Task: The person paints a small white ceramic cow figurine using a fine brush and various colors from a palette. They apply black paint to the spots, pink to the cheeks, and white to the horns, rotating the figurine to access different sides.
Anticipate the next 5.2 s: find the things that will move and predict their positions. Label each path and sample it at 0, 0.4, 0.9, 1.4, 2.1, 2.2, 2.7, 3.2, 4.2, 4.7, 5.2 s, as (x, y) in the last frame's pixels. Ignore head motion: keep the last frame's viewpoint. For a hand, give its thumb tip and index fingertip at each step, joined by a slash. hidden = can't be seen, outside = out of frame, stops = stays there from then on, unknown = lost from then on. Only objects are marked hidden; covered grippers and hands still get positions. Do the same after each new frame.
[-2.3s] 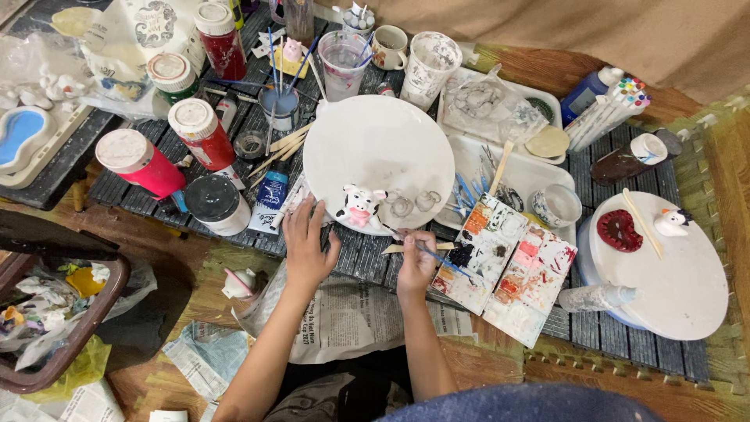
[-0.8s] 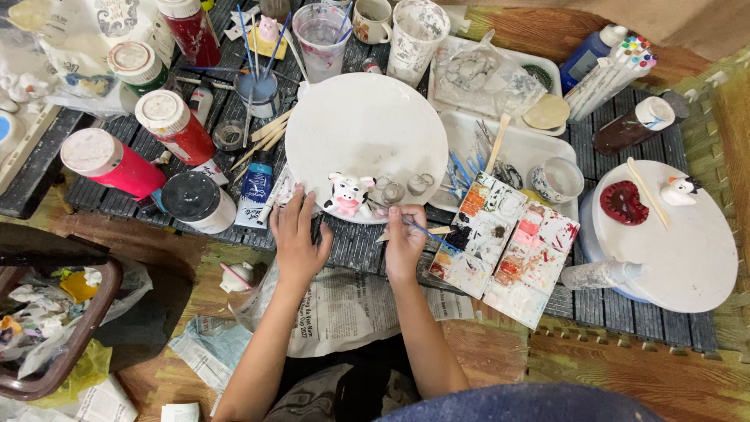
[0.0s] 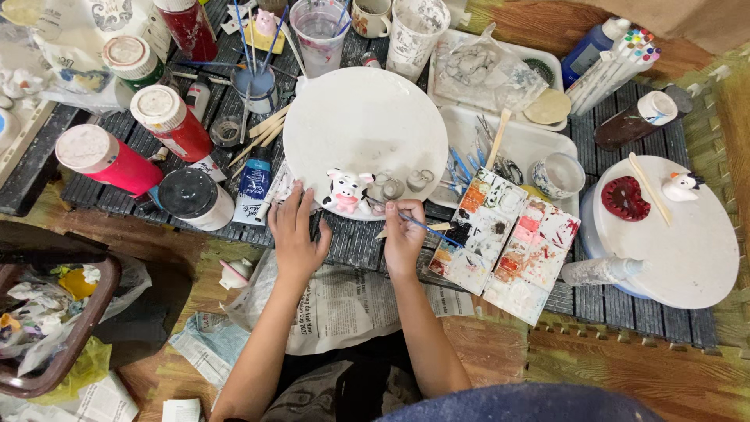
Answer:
fine blue paintbrush: (429, 229) (431, 230) (431, 230) (430, 231) (429, 230) (429, 230) (430, 231) (442, 232) (432, 236) (425, 243) (422, 245)
ceramic cow figurine: (347, 191) (347, 191) (347, 191) (347, 191) (347, 191) (347, 191) (347, 191) (332, 187) (367, 187) (381, 195) (352, 192)
left hand: (320, 222)/(308, 193) (321, 222)/(308, 192) (322, 222)/(310, 192) (322, 222)/(310, 193) (322, 222)/(309, 192) (322, 222)/(310, 192) (322, 222)/(309, 191) (305, 210)/(292, 180) (330, 238)/(327, 221) (345, 240)/(347, 216) (330, 235)/(314, 205)
right hand: (390, 204)/(392, 208) (390, 205)/(393, 208) (394, 205)/(397, 210) (393, 206)/(395, 209) (390, 205)/(393, 208) (390, 206)/(393, 208) (390, 207)/(393, 209) (418, 213)/(415, 216) (418, 228)/(417, 230) (408, 231)/(403, 238) (408, 232)/(401, 240)

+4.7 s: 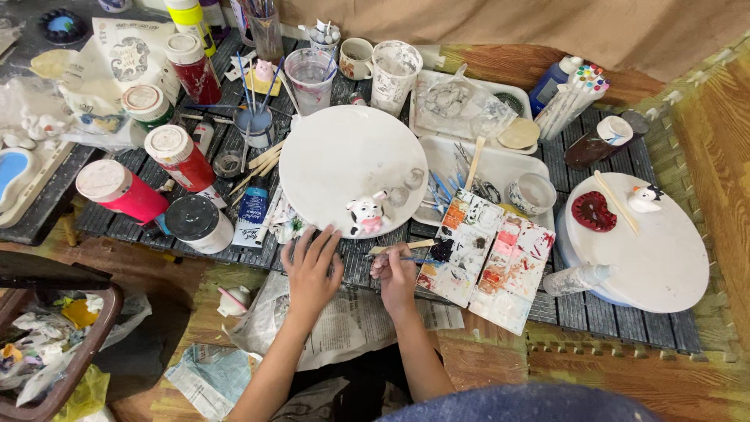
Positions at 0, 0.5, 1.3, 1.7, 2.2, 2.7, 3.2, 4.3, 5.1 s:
ceramic cow figurine: (367, 215) (340, 213) (305, 192) (297, 175) (331, 206) (339, 207) (339, 207) (345, 209) (358, 210)
left hand: (334, 258)/(336, 234) (319, 253)/(304, 225) (319, 256)/(311, 228) (320, 253)/(311, 224) (355, 273)/(358, 247) (354, 273)/(362, 260) (300, 239)/(287, 210) (322, 254)/(314, 221) (329, 259)/(325, 226)

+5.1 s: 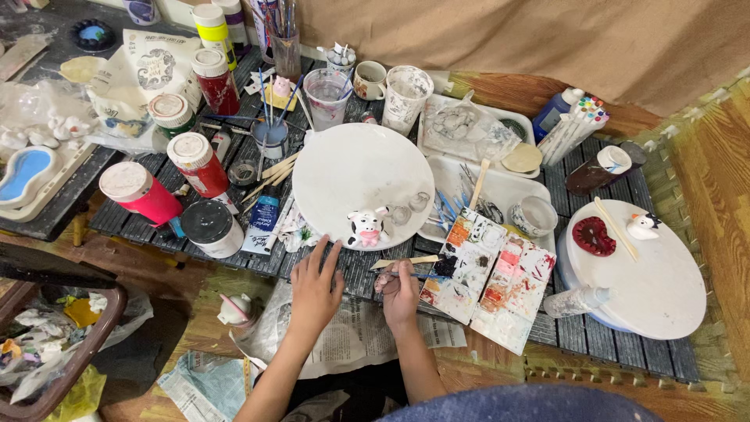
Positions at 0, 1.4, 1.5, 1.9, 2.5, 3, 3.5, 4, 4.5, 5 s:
fine blue paintbrush: (415, 275) (414, 276) (415, 276) (415, 277) (414, 277) (434, 293) (422, 288) (411, 272) (425, 285) (429, 295)
ceramic cow figurine: (368, 227) (416, 163) (414, 159) (415, 158) (414, 209) (400, 222) (392, 227) (389, 226) (377, 228) (365, 228)
left hand: (338, 274)/(337, 241) (359, 273)/(367, 250) (353, 266)/(352, 235) (345, 265)/(345, 234) (332, 257)/(325, 225) (323, 250)/(317, 218) (323, 255)/(317, 225) (322, 253)/(315, 223) (330, 263)/(327, 235) (329, 269)/(326, 237)
right hand: (407, 263)/(396, 271) (406, 264)/(397, 273) (407, 263)/(397, 273) (407, 264)/(397, 273) (406, 264)/(397, 273) (424, 279)/(401, 282) (403, 256)/(424, 259) (396, 246)/(420, 248) (425, 257)/(425, 254) (430, 261)/(427, 252)

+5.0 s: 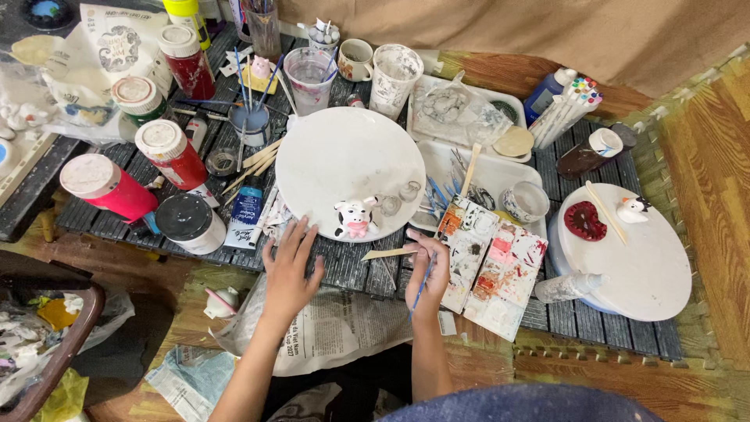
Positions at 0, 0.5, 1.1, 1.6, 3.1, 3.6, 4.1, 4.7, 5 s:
fine blue paintbrush: (422, 284) (477, 284) (473, 281) (475, 272) (288, 81) (264, 94) (225, 86) stops
left hand: (319, 260)/(314, 227) (325, 279)/(320, 252) (328, 280)/(330, 265) (326, 280)/(330, 267) (262, 267)/(262, 253) (242, 174)/(238, 157) (166, 117)/(163, 117) (128, 100)/(128, 100) (171, 120)/(173, 109)
right hand: (423, 249)/(419, 240) (456, 262)/(442, 250) (446, 262)/(447, 262) (460, 264)/(454, 262) (281, 92)/(286, 90) (259, 113)/(269, 115) (273, 92)/(268, 91) (268, 89)/(254, 86) (247, 113)/(240, 100)

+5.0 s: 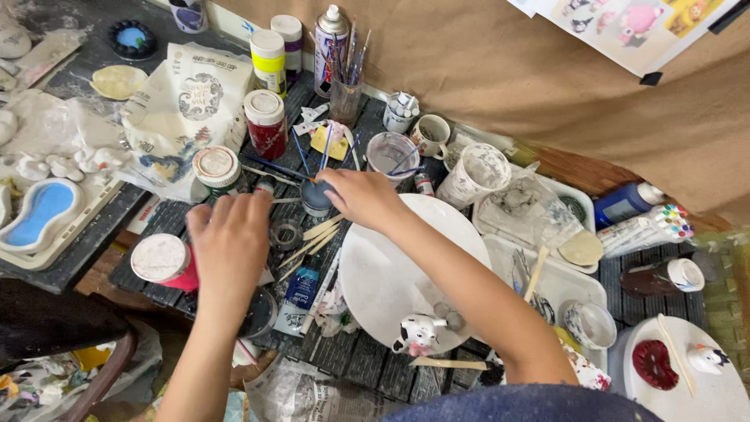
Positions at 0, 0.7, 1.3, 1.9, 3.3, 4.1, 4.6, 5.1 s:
clear-handled flat paintbrush: hidden hidden (413, 419) (403, 396) outside outside outside outside
left hand: (257, 211)/(261, 200) (411, 404)/(419, 370) (334, 347)/(327, 320) (340, 352)/(334, 329) outside/(469, 397) stops
right hand: (328, 194)/(322, 180) (472, 255)/(462, 244) (401, 398)/(400, 390) (389, 380)/(391, 371) outside outside outside outside

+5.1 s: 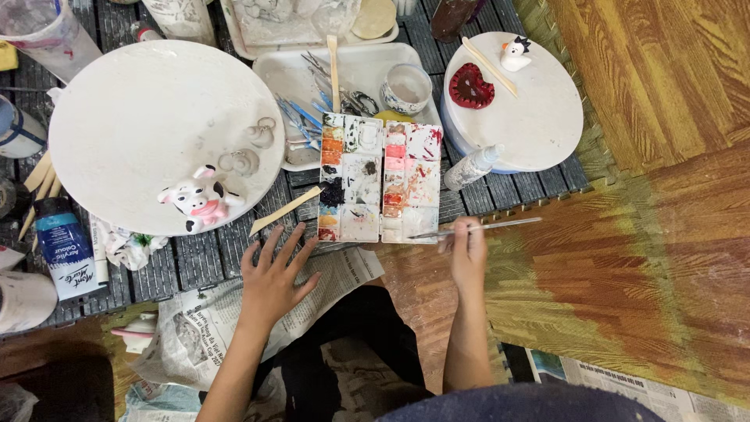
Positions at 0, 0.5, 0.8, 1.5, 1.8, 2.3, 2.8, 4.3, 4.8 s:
clear-handled flat paintbrush: (476, 227) (471, 236) (478, 238) (411, 255) (382, 264) (347, 249) (347, 252) (347, 253) (363, 267)
small clear spray bottle: (471, 168) (471, 168) (471, 168) (471, 168) (475, 164) (447, 237) (419, 250) (462, 246) (471, 178)
left hand: (320, 273)/(314, 238) (320, 272)/(314, 238) (317, 270)/(313, 238) (411, 301)/(415, 287) (367, 287)/(374, 284) (322, 261)/(336, 262) (322, 260)/(335, 262) (323, 261)/(337, 263) (348, 284)/(356, 284)
right hand: (459, 223)/(450, 227) (453, 231)/(447, 231) (461, 233)/(454, 232) (410, 241)/(426, 221) (456, 169)/(502, 152) (433, 245)/(447, 211) (413, 263)/(420, 228) (445, 246)/(479, 221) (457, 185)/(503, 168)

